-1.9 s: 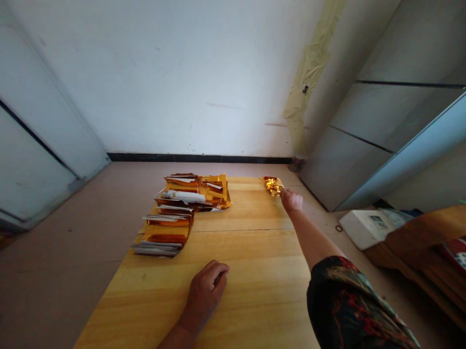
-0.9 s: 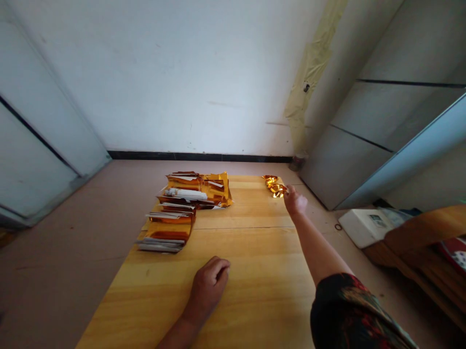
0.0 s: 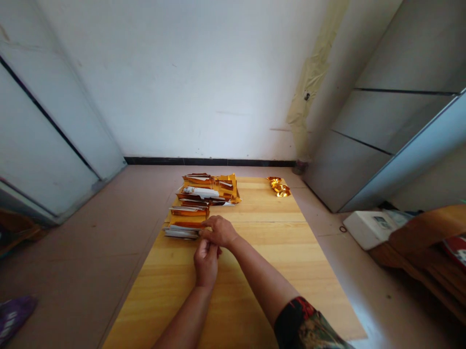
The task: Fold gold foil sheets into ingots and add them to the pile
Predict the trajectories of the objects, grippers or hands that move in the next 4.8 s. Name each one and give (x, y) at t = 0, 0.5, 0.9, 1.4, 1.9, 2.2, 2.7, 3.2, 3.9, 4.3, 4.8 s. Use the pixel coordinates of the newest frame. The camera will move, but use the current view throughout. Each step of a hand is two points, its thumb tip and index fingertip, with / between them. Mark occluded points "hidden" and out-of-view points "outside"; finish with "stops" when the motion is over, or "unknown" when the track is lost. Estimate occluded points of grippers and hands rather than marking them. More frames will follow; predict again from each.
gold foil sheet with white back: hidden (187, 230) (192, 223) (228, 224) (244, 223) (236, 230) (248, 239) (246, 245) (249, 249) (245, 255) (245, 252)
left hand: (218, 238)/(217, 239) (218, 237)/(217, 241) (220, 238)/(219, 240) (224, 240)/(220, 231) (229, 247)/(231, 235) (225, 244)/(227, 230) (229, 232)/(236, 228) (224, 252)/(239, 235) (229, 248)/(243, 235) (232, 257)/(247, 249) (225, 262)/(246, 255)
right hand: (201, 232)/(201, 227) (200, 229)/(200, 230) (207, 228)/(209, 226) (239, 234)/(243, 218) (249, 234)/(249, 230) (239, 245)/(239, 239) (247, 255)/(243, 260) (241, 265)/(236, 257) (264, 233)/(251, 242) (253, 240)/(249, 234) (248, 235)/(247, 221)

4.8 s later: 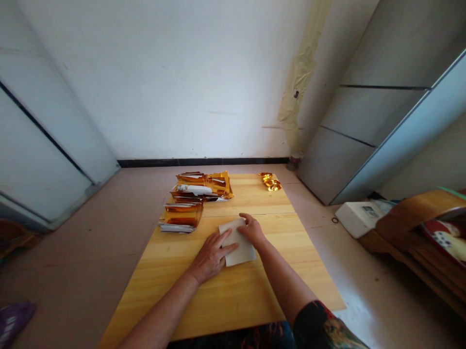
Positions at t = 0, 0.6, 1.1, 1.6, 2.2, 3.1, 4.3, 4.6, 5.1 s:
gold foil sheet with white back: (237, 243) (236, 245) (233, 248) (233, 244) (233, 236) (226, 235) stops
left hand: (219, 253)/(238, 245) (219, 256)/(237, 251) (217, 258)/(234, 251) (227, 259)/(231, 259) (226, 238)/(225, 246) (218, 238)/(219, 228) (218, 235)/(221, 232) stops
right hand: (241, 227)/(240, 215) (241, 229)/(237, 223) (233, 238)/(228, 229) (234, 238)/(231, 227) (243, 240)/(241, 237) (237, 227)/(239, 230) stops

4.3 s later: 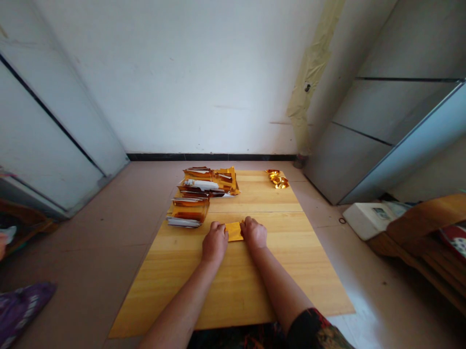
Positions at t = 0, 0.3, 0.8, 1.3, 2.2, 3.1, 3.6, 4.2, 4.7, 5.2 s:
left hand: (224, 230)/(227, 228) (224, 230)/(226, 228) (225, 229)/(227, 230) (226, 231)/(225, 230) (233, 233)/(236, 231) (229, 238)/(235, 228) stops
right hand: (243, 222)/(246, 225) (244, 222)/(246, 225) (244, 222)/(246, 225) (244, 222)/(246, 225) (257, 219)/(255, 219) (235, 239)/(240, 238) (247, 239)/(244, 238) (259, 239)/(255, 237) (237, 235)/(236, 232) (237, 236)/(238, 232)

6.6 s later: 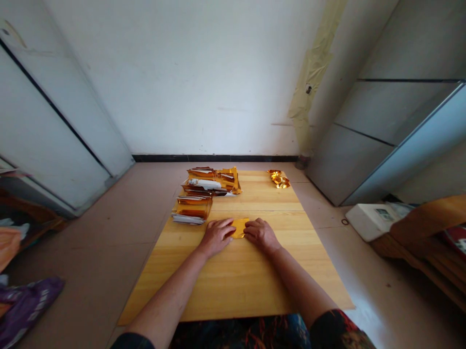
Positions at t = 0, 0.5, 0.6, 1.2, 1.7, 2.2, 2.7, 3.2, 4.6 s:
left hand: (231, 238)/(236, 230) (233, 233)/(236, 232) (232, 231)/(236, 230) (231, 222)/(233, 213) (231, 222)/(232, 214) (231, 222)/(232, 217) (232, 224)/(234, 227) (231, 227)/(235, 226) (230, 229)/(237, 227)

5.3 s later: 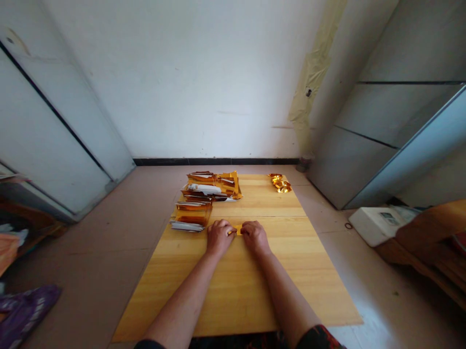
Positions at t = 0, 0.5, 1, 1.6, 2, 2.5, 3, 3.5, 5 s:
left hand: (235, 233)/(236, 232) (228, 233)/(235, 230) (226, 234)/(233, 222) (225, 235)/(233, 224) (228, 235)/(229, 226) (228, 232)/(231, 233) (227, 232)/(231, 233) (227, 232)/(231, 233) (233, 235)/(235, 234)
right hand: (247, 231)/(240, 232) (248, 232)/(242, 234) (251, 232)/(245, 220) (251, 236)/(244, 226) (251, 234)/(248, 221) (250, 232)/(248, 228) (251, 232)/(247, 229) (250, 231)/(245, 227) (250, 234)/(247, 232)

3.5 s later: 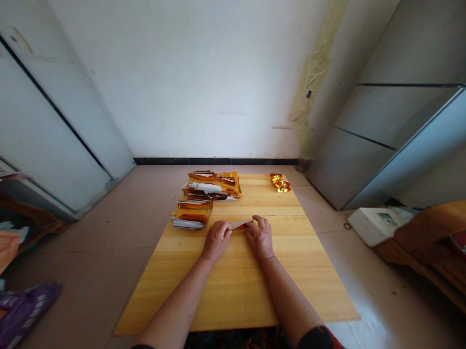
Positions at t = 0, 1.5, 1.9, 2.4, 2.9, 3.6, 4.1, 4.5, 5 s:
left hand: (228, 231)/(231, 231) (233, 233)/(235, 233) (234, 232)/(236, 233) (232, 229)/(233, 230) (232, 228)/(229, 230) (233, 227)/(229, 226) (235, 227)/(236, 228) (236, 231)/(238, 234) (236, 239)/(242, 231)

